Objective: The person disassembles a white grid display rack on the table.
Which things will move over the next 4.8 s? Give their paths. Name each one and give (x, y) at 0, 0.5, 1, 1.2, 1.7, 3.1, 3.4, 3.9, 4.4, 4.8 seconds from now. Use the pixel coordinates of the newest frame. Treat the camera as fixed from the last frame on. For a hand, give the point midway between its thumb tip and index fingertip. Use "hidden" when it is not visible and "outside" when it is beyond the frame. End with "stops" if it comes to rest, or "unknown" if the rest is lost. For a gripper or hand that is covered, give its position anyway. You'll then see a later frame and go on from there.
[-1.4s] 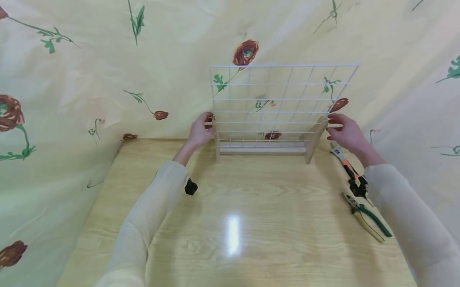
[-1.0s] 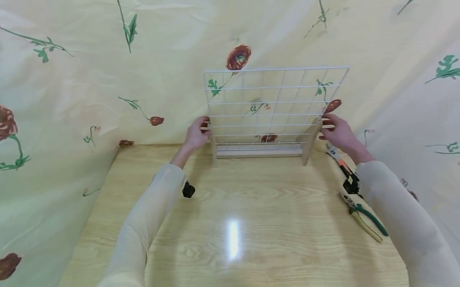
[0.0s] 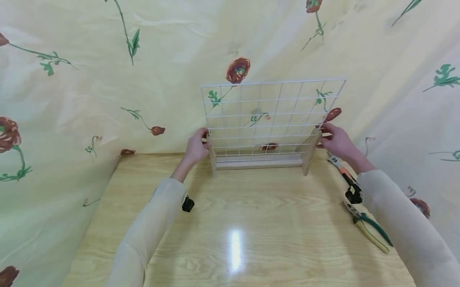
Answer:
white wire grid panel: (264, 126) (264, 127) (263, 131) (263, 132) (261, 134) (256, 144) (255, 144) (254, 147) (253, 149) (251, 151)
wooden rack stand: (259, 162) (259, 163) (258, 166) (257, 167) (256, 169) (252, 176) (251, 178) (250, 180) (249, 183) (247, 185)
left hand: (216, 139) (215, 143) (214, 147) (214, 148) (212, 152) (203, 164) (202, 166) (200, 169) (197, 174) (194, 177)
right hand: (325, 132) (324, 134) (324, 136) (323, 136) (322, 138) (318, 145) (317, 146) (316, 147) (313, 149) (311, 150)

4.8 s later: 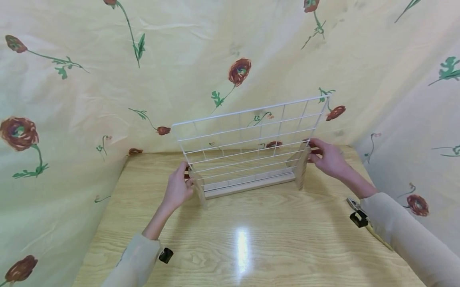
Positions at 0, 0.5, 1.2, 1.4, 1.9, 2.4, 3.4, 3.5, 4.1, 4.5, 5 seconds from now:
white wire grid panel: (253, 149) (250, 152) (246, 156) (246, 156) (243, 158) (238, 160) (232, 162) (232, 162) (227, 164) (224, 165) (220, 165)
wooden rack stand: (249, 183) (248, 184) (244, 189) (244, 189) (243, 192) (239, 193) (234, 196) (233, 196) (230, 197) (227, 198) (224, 199)
left hand: (198, 175) (196, 178) (193, 184) (192, 185) (190, 188) (187, 190) (180, 194) (180, 194) (175, 196) (172, 198) (169, 199)
right hand: (314, 148) (312, 150) (308, 153) (307, 154) (305, 155) (301, 156) (296, 158) (295, 158) (290, 158) (286, 158) (282, 157)

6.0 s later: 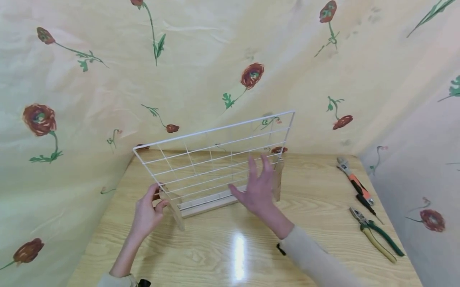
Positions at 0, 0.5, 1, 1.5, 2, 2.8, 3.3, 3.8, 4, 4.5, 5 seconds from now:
white wire grid panel: (226, 164) (225, 165) (225, 163) (226, 157) (224, 148) (224, 140) (223, 133) (224, 124) (226, 121) (240, 131) (268, 151)
right hand: (247, 170) (229, 165) (230, 162) (229, 157) (227, 148) (227, 137) (227, 131) (226, 121) (228, 118) (249, 128) (277, 146)

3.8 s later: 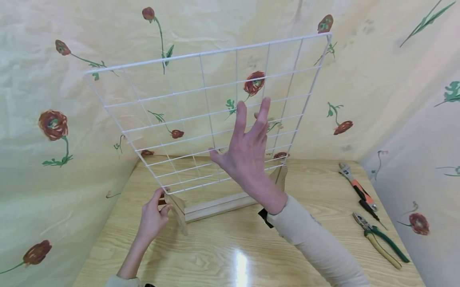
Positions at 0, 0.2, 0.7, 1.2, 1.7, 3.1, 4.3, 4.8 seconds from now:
white wire grid panel: (227, 129) (229, 126) (242, 136) (269, 155) (287, 167) (288, 175) stops
wooden rack stand: (230, 203) (230, 203) (230, 203) (230, 203) (229, 204) (223, 201) (216, 197) (214, 196)
left hand: (178, 198) (177, 198) (178, 198) (180, 200) (181, 200) (176, 209) (175, 215) (174, 216)
right hand: (230, 126) (232, 123) (252, 133) (279, 150) (294, 166) (293, 174) stops

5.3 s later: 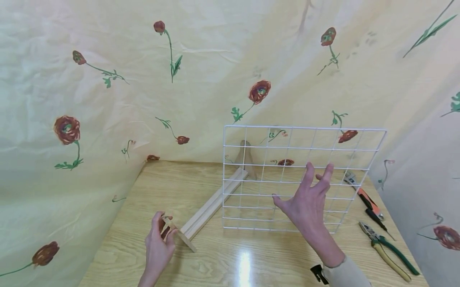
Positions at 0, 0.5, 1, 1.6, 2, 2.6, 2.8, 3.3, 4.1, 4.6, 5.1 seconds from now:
white wire grid panel: (292, 183) (290, 182) (290, 183) (290, 184) (289, 184) (289, 184) (289, 185) (288, 185) (289, 187) (289, 191) (283, 196)
wooden rack stand: (216, 199) (213, 199) (211, 199) (209, 198) (207, 198) (206, 198) (206, 197) (207, 197) (209, 195) stops
left hand: (179, 221) (179, 222) (178, 225) (179, 225) (179, 225) (182, 227) (182, 227) (187, 230) (195, 230) stops
right hand: (298, 182) (297, 182) (297, 182) (297, 183) (297, 183) (296, 184) (295, 184) (295, 185) (297, 187) (296, 189) (289, 191)

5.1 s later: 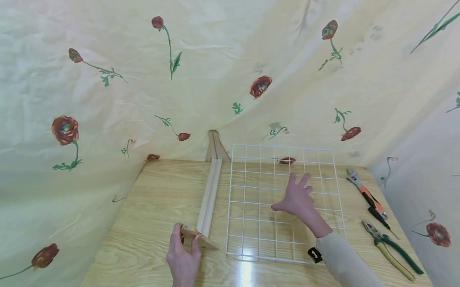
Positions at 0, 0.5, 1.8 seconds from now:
white wire grid panel: (284, 195) (282, 199) (279, 204)
right hand: (291, 190) (288, 194) (284, 197)

